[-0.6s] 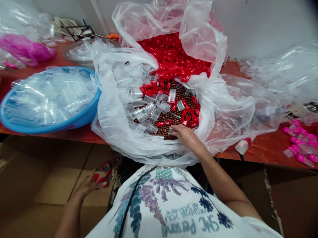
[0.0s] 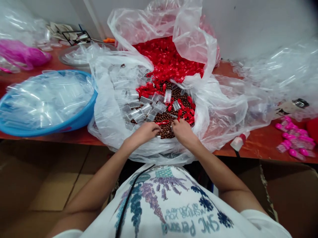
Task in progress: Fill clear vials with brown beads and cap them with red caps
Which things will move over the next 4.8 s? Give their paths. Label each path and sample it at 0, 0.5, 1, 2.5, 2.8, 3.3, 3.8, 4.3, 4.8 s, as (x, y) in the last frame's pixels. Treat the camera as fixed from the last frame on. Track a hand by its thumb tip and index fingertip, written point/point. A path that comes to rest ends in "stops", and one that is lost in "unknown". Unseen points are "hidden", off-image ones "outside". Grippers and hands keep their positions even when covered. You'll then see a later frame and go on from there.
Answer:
clear plastic vial: (173, 126) (166, 125) (159, 123) (165, 128) (166, 128) (157, 122) (157, 126) (159, 128) (161, 128)
red cap: hidden hidden hidden (165, 119) (165, 120) (157, 115) (160, 120) stops
left hand: (160, 133)/(160, 133) (152, 126)/(156, 119) (160, 123)/(161, 118) (166, 128)/(167, 123) (163, 117)/(169, 122) (153, 115)/(160, 113) (151, 114)/(164, 119) (155, 116)/(164, 120) (159, 115)/(166, 117)
right hand: (173, 128)/(172, 128) (160, 132)/(155, 125) (168, 120)/(165, 116) (163, 135)/(164, 116) (161, 133)/(164, 118) (168, 124)/(167, 125) (169, 117)/(165, 115) (158, 135)/(159, 123) (160, 135)/(162, 116)

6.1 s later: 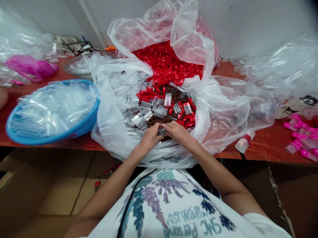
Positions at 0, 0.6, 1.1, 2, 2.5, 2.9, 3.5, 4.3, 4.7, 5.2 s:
clear plastic vial: hidden hidden (150, 120) (161, 124) (161, 123) (161, 124) (167, 128) (164, 124) stops
red cap: hidden hidden hidden hidden hidden hidden (177, 116) (167, 117) (169, 118) (170, 116)
left hand: (162, 136)/(163, 127) (156, 133)/(156, 131) (143, 121)/(147, 118) (164, 127)/(164, 121) (163, 129)/(164, 121) (164, 129)/(164, 121) (169, 131)/(169, 125) (166, 128)/(167, 121) (167, 128)/(169, 121) (168, 123)/(169, 120)
right hand: (165, 134)/(160, 125) (169, 127)/(168, 127) (157, 131)/(153, 124) (174, 121)/(173, 120) (177, 119)/(174, 117) (177, 121)/(178, 121) (179, 110)/(176, 115) (176, 126)/(171, 115) (175, 123)/(172, 118) (166, 132)/(170, 114)

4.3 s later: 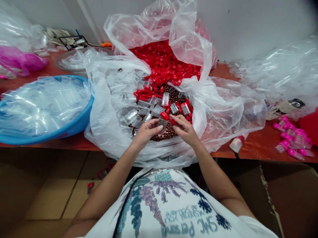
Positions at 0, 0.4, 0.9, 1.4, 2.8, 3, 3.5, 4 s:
clear plastic vial: (162, 124) (164, 124) (165, 123) (163, 129) (161, 127) (162, 129) (162, 131) (171, 121)
red cap: (165, 116) (168, 118) (168, 116) (164, 120) (161, 119) (163, 120) (163, 122) (172, 113)
left hand: (164, 128)/(165, 121) (165, 128)/(167, 121) (167, 123)/(167, 119) (163, 115)/(166, 122) (158, 115)/(167, 115) (160, 115)/(170, 119) (163, 117)/(166, 125) (161, 118)/(163, 120)
right hand: (174, 126)/(169, 115) (174, 123)/(170, 118) (164, 131)/(169, 114) (162, 135)/(162, 119) (177, 119)/(174, 121) (166, 129)/(168, 115) (160, 137)/(162, 118) (169, 125)/(174, 109)

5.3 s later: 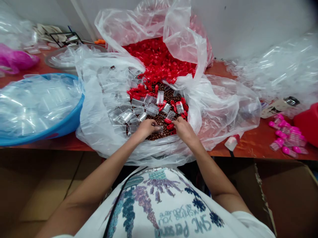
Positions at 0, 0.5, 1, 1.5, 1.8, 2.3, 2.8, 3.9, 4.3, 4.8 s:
red cap: hidden (177, 120) (176, 114) (162, 121) (161, 122) (161, 122) (161, 123) (159, 124) stops
left hand: (161, 129)/(159, 128) (168, 130)/(166, 126) (164, 128)/(165, 123) (160, 129)/(162, 124) (160, 131)/(161, 124) (160, 131)/(161, 123) (160, 131)/(161, 124) (157, 116)/(166, 119) (157, 117)/(166, 119) (157, 119)/(161, 117)
right hand: (175, 125)/(172, 125) (178, 121)/(173, 117) (175, 119)/(175, 111) (168, 126)/(161, 119) (169, 126)/(161, 120) (171, 128)/(162, 121) (171, 129)/(162, 122) (158, 138)/(158, 121) (157, 141)/(157, 122) (155, 139)/(156, 122)

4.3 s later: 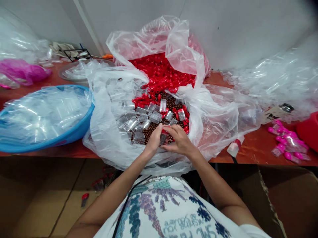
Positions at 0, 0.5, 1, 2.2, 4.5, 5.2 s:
clear plastic vial: (163, 138) (162, 138) (157, 134) (161, 136) hidden hidden
clear plastic vial: hidden hidden hidden hidden (169, 127) (174, 132)
red cap: (163, 130) (163, 131) (158, 126) (160, 128) hidden hidden
left hand: (162, 124)/(169, 125) (161, 126)/(165, 124) (155, 124)/(159, 120) (159, 125)/(164, 127) unknown
right hand: (162, 147)/(162, 128) (160, 145)/(161, 128) (166, 136)/(169, 130) (172, 132)/(170, 124) (165, 130)/(168, 125) (175, 133)/(174, 131)

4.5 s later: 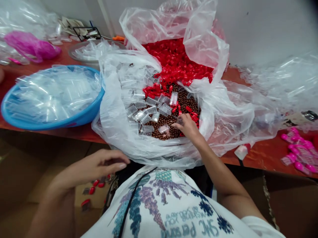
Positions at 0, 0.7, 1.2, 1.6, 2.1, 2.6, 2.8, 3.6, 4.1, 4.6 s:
clear plastic vial: hidden hidden (175, 119) (176, 123) (174, 123) (174, 124) (174, 125) (172, 126) (170, 129) (170, 130)
clear plastic vial: (180, 121) (183, 127) (182, 130) (184, 130) (184, 130) (184, 130) (184, 130) hidden hidden hidden
red cap: hidden hidden hidden (184, 115) (179, 111) (182, 118) (183, 117) (174, 118) stops
right hand: (174, 124)/(177, 118) (184, 128)/(182, 126) (180, 132)/(180, 128) (189, 119)/(185, 118) (180, 117)/(181, 115) (182, 116)/(182, 113) (186, 116)/(187, 110) (171, 132)/(175, 116) (169, 135)/(172, 119) (176, 129)/(175, 118)

